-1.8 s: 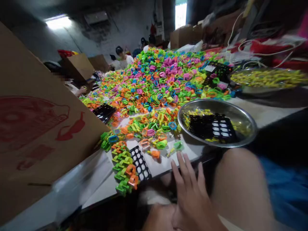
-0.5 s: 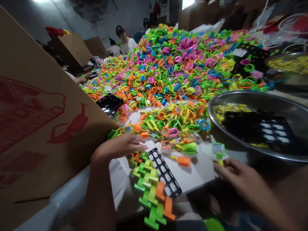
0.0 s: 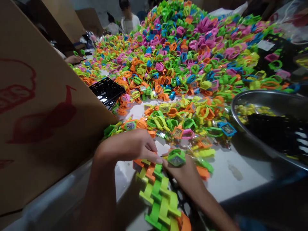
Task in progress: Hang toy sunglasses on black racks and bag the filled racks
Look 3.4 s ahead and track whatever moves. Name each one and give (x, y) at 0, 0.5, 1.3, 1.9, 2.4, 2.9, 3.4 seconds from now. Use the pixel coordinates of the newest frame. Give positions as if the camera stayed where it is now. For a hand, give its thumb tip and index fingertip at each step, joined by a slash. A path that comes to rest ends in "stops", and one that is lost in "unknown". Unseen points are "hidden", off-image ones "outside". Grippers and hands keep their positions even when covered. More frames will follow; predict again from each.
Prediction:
green toy watch: (176, 158) (161, 160) (161, 158) hidden hidden (161, 158) (162, 158)
orange toy watch: (177, 151) (177, 151) (178, 155) (185, 173) (166, 169) stops
orange toy watch: (203, 172) (203, 172) (203, 172) (203, 172) (203, 172) (198, 176) (192, 181)
left hand: (162, 163)/(150, 165) (161, 165)/(155, 161) (168, 163)/(162, 163) unknown
right hand: (161, 159)/(169, 167) (168, 166)/(162, 165) (191, 161)/(190, 164) (170, 170)/(174, 178) (167, 173)/(162, 177) (189, 169)/(191, 173) (208, 200)/(200, 196)

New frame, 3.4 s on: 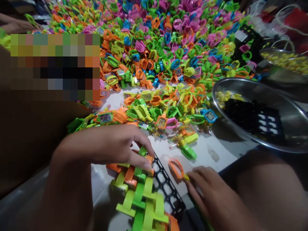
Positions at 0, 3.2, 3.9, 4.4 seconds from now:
black plastic rack with holes: (155, 189) (151, 198) stops
orange toy watch: (177, 169) (157, 180) stops
green toy watch: (188, 152) (188, 152) (186, 170) (196, 189)
right hand: (191, 187)/(184, 183) (187, 150)/(193, 150) (200, 185)/(197, 184) (173, 194)/(175, 194)

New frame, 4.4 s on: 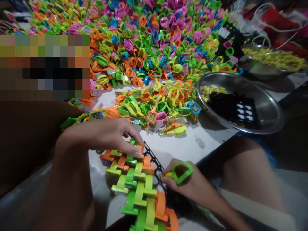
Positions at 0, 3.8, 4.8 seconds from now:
black plastic rack with holes: (143, 182) (142, 178) (149, 179)
yellow toy watch: (180, 130) hidden (161, 189)
orange toy watch: (177, 123) (177, 123) (175, 142)
left hand: (142, 157)/(143, 150) (118, 196)/(130, 180) (123, 192)/(137, 183)

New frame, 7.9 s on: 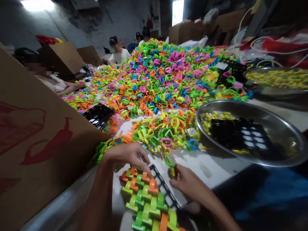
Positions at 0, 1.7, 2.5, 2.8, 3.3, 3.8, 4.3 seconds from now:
black plastic rack with holes: (154, 196) (146, 187) (147, 191) (148, 194) (147, 187) (147, 185) (144, 187)
orange toy watch: hidden (159, 151) (159, 154) (167, 174) (169, 168) (157, 172) (145, 166)
left hand: (148, 173)/(148, 168) (147, 165)/(157, 163) (150, 169)/(155, 163) (151, 172)/(156, 163) (152, 170)/(154, 168) (152, 171)/(154, 168) (153, 176)/(159, 174)

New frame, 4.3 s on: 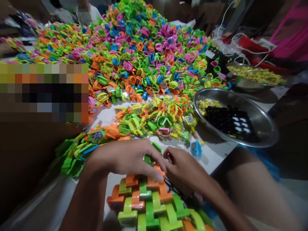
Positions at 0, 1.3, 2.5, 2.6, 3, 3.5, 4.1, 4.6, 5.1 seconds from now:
black plastic rack with holes: (152, 199) (147, 197) (155, 213) (155, 215) (155, 217) (155, 214) (152, 214) (151, 216) (148, 220)
orange toy watch: hidden (195, 218) outside outside outside outside outside outside outside
orange toy watch: (159, 173) (147, 168) hidden hidden hidden hidden hidden hidden hidden
green toy watch: (157, 148) (159, 175) (163, 188) (164, 190) (165, 195) (163, 190) (162, 188) (159, 187) hidden
blue toy watch: (196, 150) (196, 150) (196, 150) (196, 150) (195, 150) (192, 174) (170, 176) (165, 187) (165, 192)
left hand: (164, 182)/(168, 175) (151, 176)/(152, 170) unknown
right hand: (163, 159)/(166, 161) (166, 185)/(155, 185) (211, 152)/(203, 147) (209, 149)/(202, 142) (201, 147)/(197, 143) (177, 192)/(180, 191) (164, 190)/(169, 190) (162, 190)/(166, 198) (161, 195)/(156, 192)

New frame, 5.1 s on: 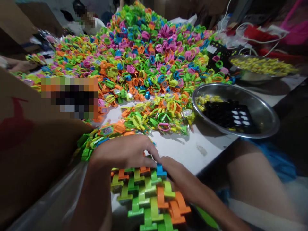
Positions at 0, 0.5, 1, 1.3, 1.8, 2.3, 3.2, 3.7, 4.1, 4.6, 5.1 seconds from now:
black plastic rack with holes: (147, 189) (149, 186) (155, 188) (156, 187) (150, 187) (149, 191) hidden hidden (139, 182) (141, 180) (167, 170)
orange toy watch: (182, 203) (183, 203) (183, 201) (183, 201) (179, 198) (178, 200) hidden hidden (168, 190) (169, 185) (189, 185)
green toy watch: hidden hidden hidden hidden hidden hidden hidden hidden (139, 157) (139, 154) (166, 149)
blue toy watch: (161, 171) (161, 170) hidden hidden hidden (158, 171) hidden hidden (149, 162) (149, 160) (173, 156)
pink toy watch: (164, 127) (164, 129) (189, 169) (184, 171) (169, 181) (171, 183) hidden hidden (161, 172) (161, 167) (183, 166)
green toy watch: hidden hidden hidden hidden hidden hidden (185, 165) (182, 171) (172, 178) (172, 176) (194, 178)
left hand: (156, 168)/(159, 167) (157, 159)/(156, 151) (169, 170)/(161, 177) (168, 168)/(162, 173) (163, 169)/(155, 178) (169, 184)/(175, 190) unknown
right hand: (159, 176)/(156, 175) (174, 133)/(173, 132) (172, 172)/(174, 173) (170, 177)/(176, 177) (165, 184)/(165, 185) (179, 161)/(174, 156) (200, 172)/(197, 172) (169, 180)/(168, 179) (174, 186)/(166, 185) (172, 186)/(162, 181) (189, 189)/(181, 178)

